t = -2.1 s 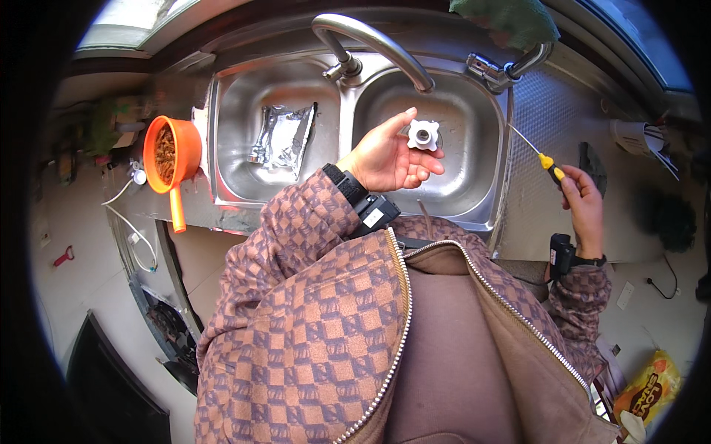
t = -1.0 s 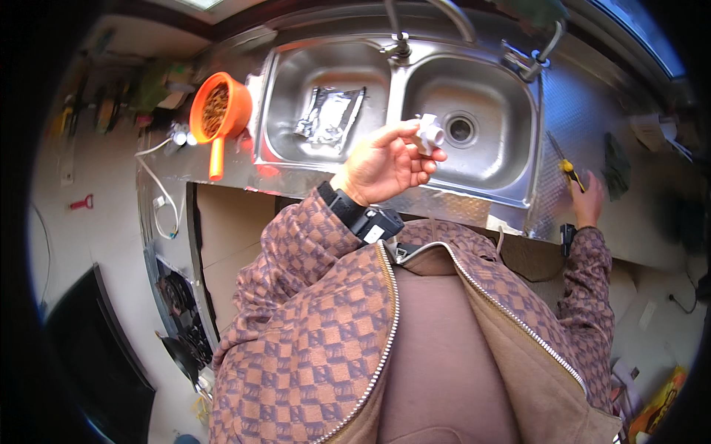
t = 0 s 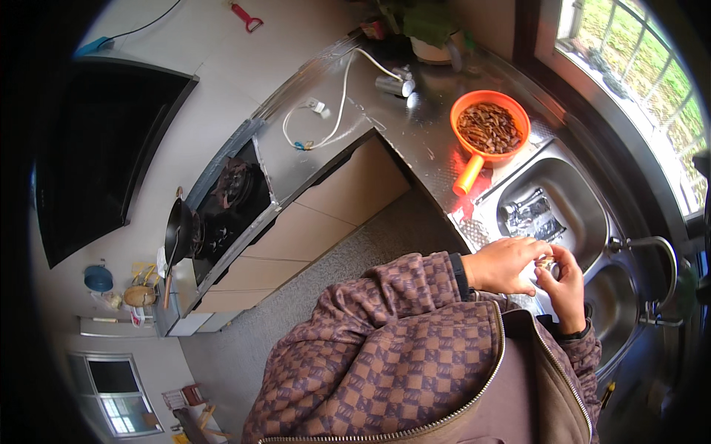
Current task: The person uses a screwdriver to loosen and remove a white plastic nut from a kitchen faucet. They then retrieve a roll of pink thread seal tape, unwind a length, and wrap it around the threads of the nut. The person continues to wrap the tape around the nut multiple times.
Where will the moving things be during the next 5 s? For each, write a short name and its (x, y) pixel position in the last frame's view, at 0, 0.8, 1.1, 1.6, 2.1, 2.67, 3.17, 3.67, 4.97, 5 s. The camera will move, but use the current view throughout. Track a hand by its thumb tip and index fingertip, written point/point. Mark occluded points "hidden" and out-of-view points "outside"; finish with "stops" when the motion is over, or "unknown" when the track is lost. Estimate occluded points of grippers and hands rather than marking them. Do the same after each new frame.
white plastic threaded nut: (544, 264) (478, 145) (466, 137) (431, 81) (394, 66) (392, 62) (408, 93) (437, 151) (437, 133) (437, 133)
silver electric faucet body with cord: (394, 85) (394, 85) (402, 90) (380, 105) (377, 102) (385, 90) (393, 93) (412, 118) (415, 105) (415, 105)
left hand: (532, 291)/(549, 256) (414, 102)/(390, 78) (404, 97)/(396, 83) (371, 94)/(387, 103) (368, 74)/(389, 97) (376, 51)/(395, 79) (380, 72)/(398, 84) (401, 107)/(410, 107) (388, 161)/(389, 165) (389, 168)/(391, 171)
right hand: (537, 268)/(545, 250) (506, 177)/(511, 183) (497, 171)/(502, 177) (448, 114)/(474, 107) (402, 91)/(414, 76) (411, 82)/(401, 63) (420, 107)/(433, 104) (441, 169)/(448, 158) (413, 210)/(427, 203) (414, 207)/(427, 205)

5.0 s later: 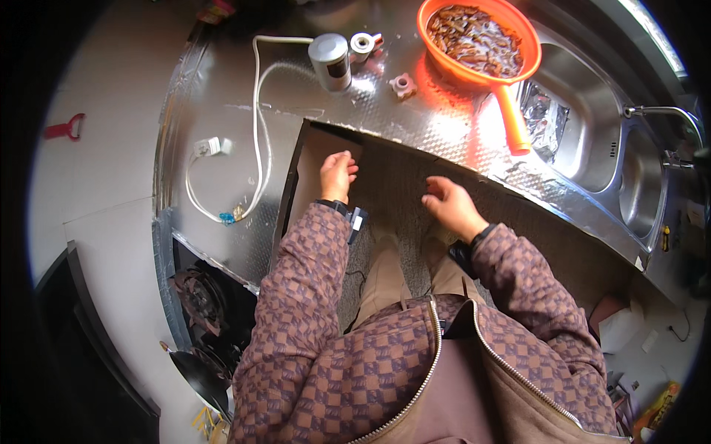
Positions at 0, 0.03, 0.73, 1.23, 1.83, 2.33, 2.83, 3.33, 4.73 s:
beige cabinet door with black edge: hidden hidden (397, 144) (412, 192) (447, 205) (451, 202) (443, 200) (447, 199) (453, 202)
left hand: (344, 151)/(347, 153) (351, 157)/(353, 159) (334, 188)/(332, 185) (343, 183)/(342, 183) (378, 154)/(376, 148) (406, 113)/(403, 103) (416, 111)/(412, 109) (406, 110)/(404, 104) (403, 108)/(398, 100)
right hand: (424, 196)/(430, 175) (421, 191)/(427, 175) (445, 152)/(433, 153) (456, 164)/(450, 160) (489, 172)/(480, 168) (495, 176)/(490, 168) (483, 171)/(475, 169) (489, 169)/(480, 162) (496, 174)/(486, 166)

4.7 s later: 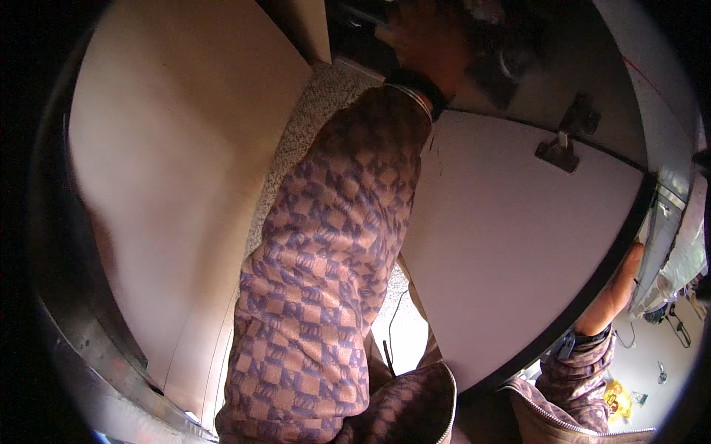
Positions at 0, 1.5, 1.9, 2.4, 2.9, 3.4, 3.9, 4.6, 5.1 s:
white plastic threaded nut: (650, 100) (650, 100) (650, 100) (650, 100) (650, 100) (650, 100) (561, 41) (613, 271) (618, 261)
beige cabinet door with black edge: (517, 239) (494, 241) (487, 221) stops
pink roll of thread seal tape: hidden (403, 120) outside hidden hidden hidden outside outside (585, 410)
left hand: (454, 24)/(448, 6) (399, 115)/(395, 100) outside unknown
right hand: (634, 253)/(617, 222) (548, 248)/(533, 240) (546, 346)/(542, 321) unknown

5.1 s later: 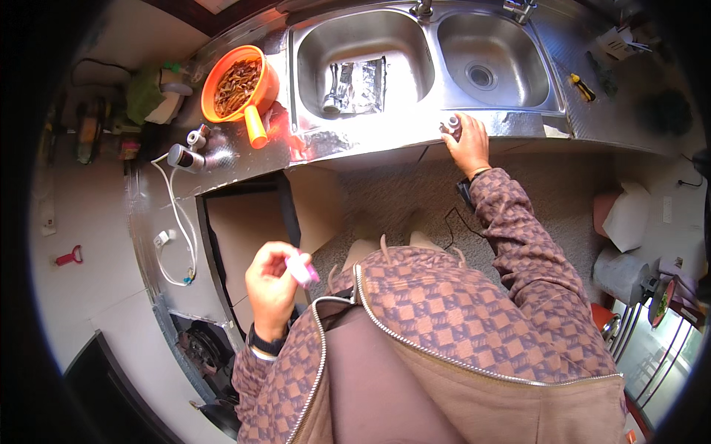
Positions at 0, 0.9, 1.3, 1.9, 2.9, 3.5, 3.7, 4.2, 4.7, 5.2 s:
pink roll of thread seal tape: (302, 270) (377, 217) (404, 236) (413, 242) (381, 234) (396, 264) (370, 245) (318, 189) (298, 202) (288, 207)
left hand: (307, 263)/(296, 258) (372, 214)/(385, 243) (397, 236)/(401, 261) (410, 240)/(408, 241) (356, 221)/(363, 222) (397, 257)/(390, 248) (361, 248)/(361, 225) (293, 185)/(309, 175) (290, 185)/(276, 179) (280, 195)/(257, 192)
right hand: (445, 136)/(457, 114) (392, 222)/(392, 218) (415, 208)/(420, 204) (442, 174)/(433, 180) (435, 250)/(429, 249) (475, 161)/(457, 171) (467, 162)/(459, 173) (458, 261)/(461, 267) (479, 277)/(478, 273) (496, 282)/(497, 277)

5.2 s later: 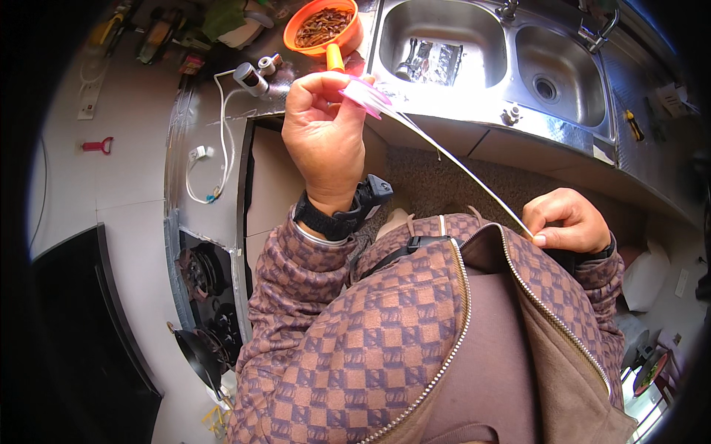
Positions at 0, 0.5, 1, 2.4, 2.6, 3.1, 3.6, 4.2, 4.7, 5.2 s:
pink roll of thread seal tape: (367, 97) (376, 89) (429, 64) (594, 125) (588, 140) (600, 143) (596, 150) (585, 156) (575, 163) (535, 137)
left hand: (363, 85)/(342, 77) (373, 78)/(351, 68) (412, 54)/(419, 35) (553, 123)/(551, 121) (562, 136)/(560, 132) (549, 137)/(540, 137) (536, 153)/(530, 148) (547, 154)/(547, 162) (532, 159)/(525, 158) (504, 124)/(502, 121)
right hand: (536, 244)/(536, 245) (489, 208)/(485, 212) (520, 99)/(499, 61) (576, 115)/(588, 97) (584, 128)/(585, 122) (565, 147)/(584, 148) (563, 154)/(555, 136) (559, 160)/(544, 141) (550, 168)/(551, 161) (521, 132)/(528, 127)

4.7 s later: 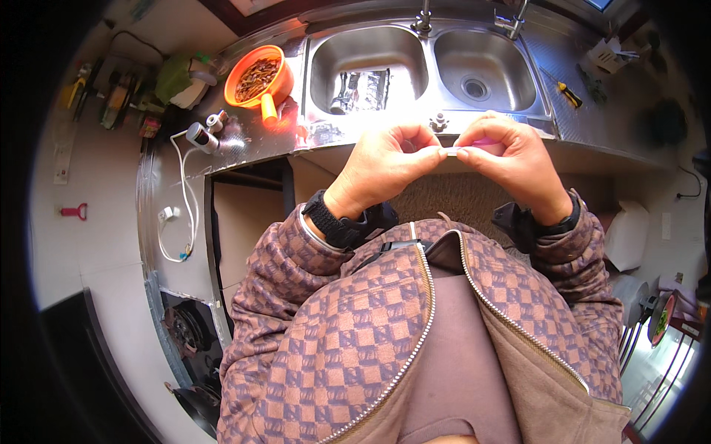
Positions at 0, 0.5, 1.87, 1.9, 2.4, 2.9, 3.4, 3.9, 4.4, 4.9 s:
white plastic threaded nut: (439, 122) (439, 122) (441, 119) (441, 119) (441, 121) (442, 144) (439, 158) (438, 165) (434, 137) (427, 146)
pink roll of thread seal tape: (485, 143) (462, 135) (457, 127) (457, 127) (458, 127) (461, 142) (456, 149) (456, 150) (462, 139) (458, 153)
left hand: (442, 153)/(438, 155) (430, 132)/(427, 130) (430, 124)/(436, 116) (430, 124)/(436, 116) (432, 123)/(434, 118) (432, 144)/(437, 139) (439, 147)/(435, 143) (434, 154)/(434, 145) (445, 154)/(434, 125) (438, 162)/(432, 135)
right hand: (460, 156)/(462, 150) (447, 135)/(452, 127) (449, 128)/(449, 115) (449, 128)/(449, 115) (449, 129)/(448, 117) (450, 151)/(448, 141) (452, 164)/(444, 149) (451, 164)/(437, 148) (448, 141)/(443, 130) (438, 155)/(440, 139)

